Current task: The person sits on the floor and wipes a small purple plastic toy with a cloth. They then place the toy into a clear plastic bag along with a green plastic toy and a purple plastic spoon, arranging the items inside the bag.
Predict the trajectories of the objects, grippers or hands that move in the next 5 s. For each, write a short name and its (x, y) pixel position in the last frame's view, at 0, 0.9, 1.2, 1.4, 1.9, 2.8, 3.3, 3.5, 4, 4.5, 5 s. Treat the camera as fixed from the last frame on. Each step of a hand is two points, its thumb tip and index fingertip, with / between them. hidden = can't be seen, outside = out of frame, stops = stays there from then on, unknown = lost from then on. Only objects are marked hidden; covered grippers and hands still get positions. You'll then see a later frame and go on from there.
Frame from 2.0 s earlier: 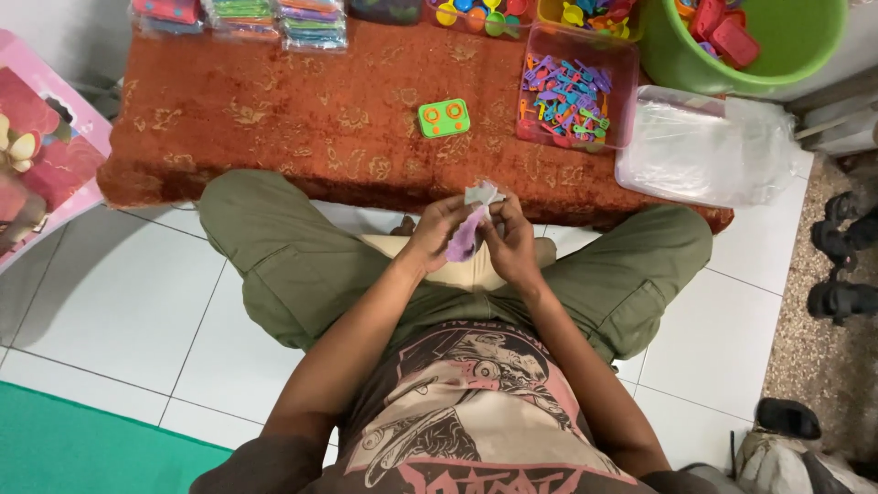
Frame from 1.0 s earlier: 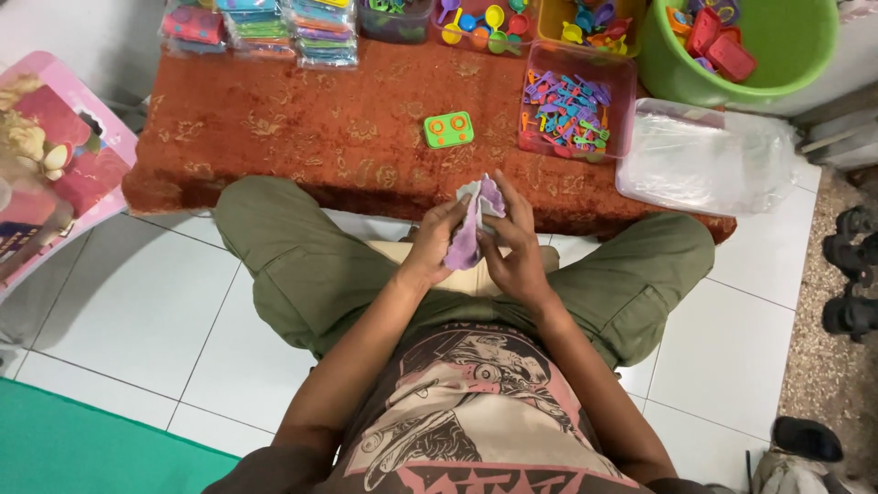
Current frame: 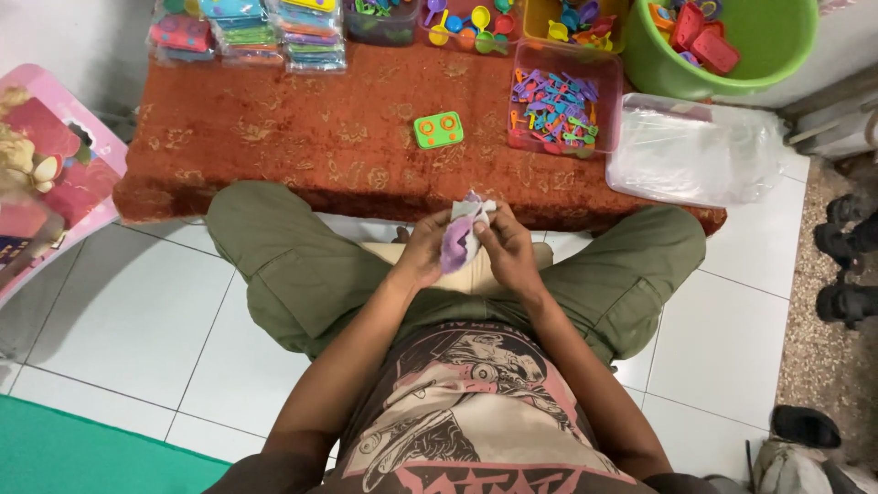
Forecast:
purple and white cloth: (464, 233) (463, 223) (464, 230) (469, 228) (474, 231) (474, 203) (477, 248) (468, 233) (455, 210) (465, 244) (466, 220)
small purple toy pan: hidden hidden hidden hidden hidden (465, 210) (469, 212) (462, 211) (448, 221) (461, 207) (463, 208)
left hand: (468, 219)/(474, 212) (460, 211)/(469, 211) (468, 218)/(472, 209) (469, 224)/(475, 214) (476, 227)/(472, 212) (468, 222)/(465, 194) (471, 222)/(470, 198) (462, 215)/(466, 199) (452, 202)/(454, 227) (465, 213)/(464, 191) (458, 207)/(458, 202)
right hand: (475, 222)/(477, 235) (476, 214)/(475, 227) (471, 219)/(468, 217) (482, 213)/(474, 215) (485, 214)/(474, 226) (477, 225)/(475, 219) (480, 243)/(467, 225) (478, 245)/(464, 228) (472, 239)/(455, 227) (484, 243)/(474, 221) (467, 232)/(469, 221)

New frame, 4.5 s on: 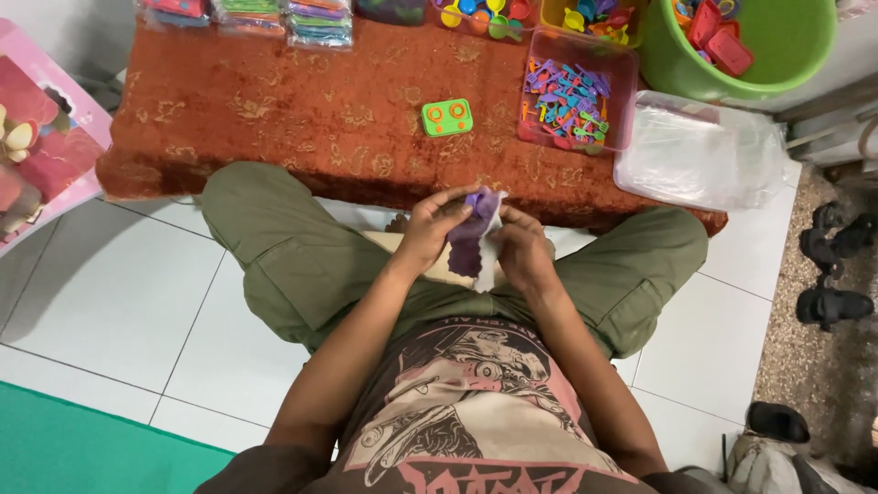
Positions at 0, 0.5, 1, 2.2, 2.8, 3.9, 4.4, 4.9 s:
purple and white cloth: (475, 239) (477, 214) (483, 214) (490, 190) (471, 210) (483, 222) (503, 210) (485, 210)
small purple toy pan: (473, 200) (475, 201) (477, 203) (475, 212) hidden hidden (476, 219) (474, 207)
left hand: (479, 208)/(478, 185) (470, 200)/(469, 195) (480, 213)/(479, 188) (485, 222)/(483, 196) (473, 225)/(474, 196) (473, 230)/(483, 217) (485, 227)/(490, 199) (471, 212)/(476, 195)
right hand: (494, 239)/(484, 216) (477, 226)/(481, 215) (483, 221)/(478, 217) (486, 213)/(489, 212) (488, 217)/(494, 206) (496, 212)/(491, 221) (504, 205)/(496, 226) (485, 219)/(475, 210)

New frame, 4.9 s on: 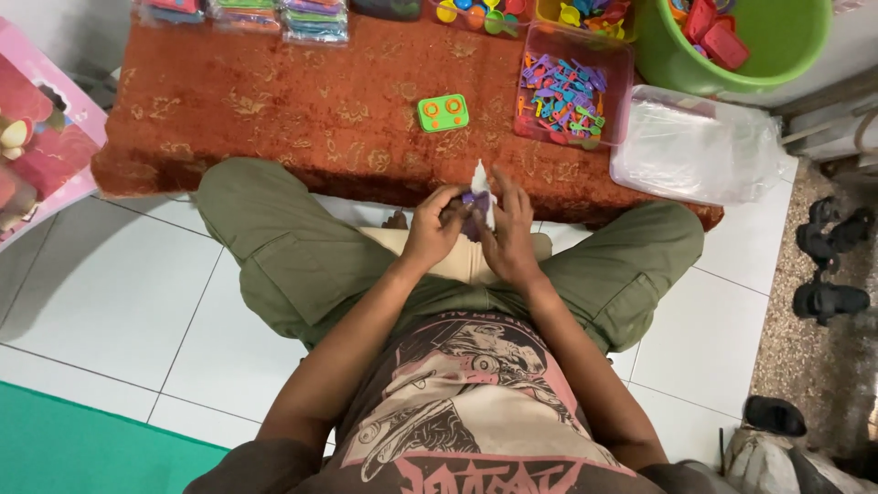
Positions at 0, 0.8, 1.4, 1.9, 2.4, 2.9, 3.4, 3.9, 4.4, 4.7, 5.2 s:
purple and white cloth: (480, 202) (484, 183) (502, 197) (491, 204) (502, 189) (519, 147) (519, 125) (561, 79) (545, 83) (529, 93) (509, 99)
small purple toy pan: (469, 199) (461, 189) (486, 201) hidden hidden hidden (495, 109) (510, 124) (501, 136) (495, 132) (486, 126)
left hand: (466, 204)/(471, 187) (468, 197)/(461, 195) (484, 212)/(491, 212) (495, 233)/(494, 219) (497, 202)/(501, 195) (539, 127)/(535, 123) (506, 67)/(511, 69) (517, 122)/(529, 74) (514, 118)/(525, 86) (500, 107)/(499, 110) (497, 115)/(489, 95)
right hand: (480, 210)/(470, 202) (476, 188)/(476, 170) (475, 205)/(470, 205) (483, 197)/(485, 218) (480, 191)/(478, 189) (517, 114)/(506, 113) (558, 74)/(543, 98) (510, 95)/(528, 86) (544, 80)/(531, 91) (524, 108)/(522, 106) (530, 91)/(516, 76)

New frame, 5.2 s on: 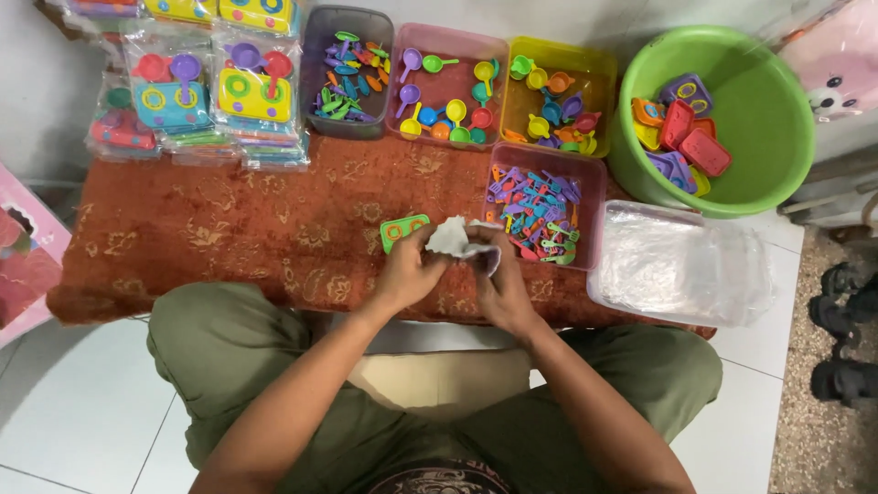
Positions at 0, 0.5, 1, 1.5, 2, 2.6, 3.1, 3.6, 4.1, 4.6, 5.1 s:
purple and white cloth: (462, 243) (512, 232) (527, 224) (512, 235) (520, 220) (331, 179) (319, 166) (309, 171) (302, 170) (409, 235) (434, 313)
small purple toy pan: (409, 96) (409, 96) (409, 96) (409, 96) (409, 96) (409, 96) (409, 96) (409, 96) (404, 107) (418, 222) hidden
left hand: (453, 254)/(447, 228) (455, 248)/(456, 220) (476, 252)/(464, 221) (395, 374)/(528, 332) (306, 240)/(386, 252) (312, 172)/(333, 144) (275, 169)/(300, 148) (258, 173)/(291, 150) (302, 154)/(310, 138) (388, 230)/(398, 224) (420, 314)/(413, 290)
right hand: (479, 247)/(467, 227) (527, 218)/(523, 218) (556, 217)/(555, 212) (535, 223)/(535, 215) (541, 209)/(537, 199) (449, 121)/(453, 115) (443, 116)/(444, 111) (414, 95)/(419, 92) (409, 101)/(408, 87) (505, 239)/(494, 239) (451, 323)/(453, 313)

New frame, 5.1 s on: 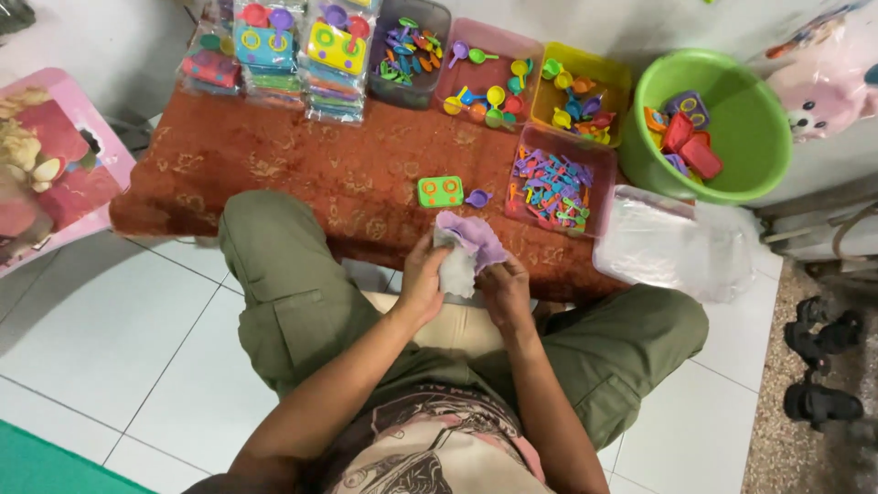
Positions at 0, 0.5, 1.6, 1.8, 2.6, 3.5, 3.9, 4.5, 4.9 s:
purple and white cloth: (466, 250) (467, 270) (470, 272) (470, 275) (473, 275) (471, 278) (472, 277) stops
left hand: (456, 247)/(450, 228) (456, 263)/(455, 267) (466, 269)/(464, 256) (464, 272)/(463, 254) (469, 273)/(468, 259) (464, 271)/(471, 258) stops
right hand: (480, 261)/(483, 252) (469, 274)/(474, 270) stops

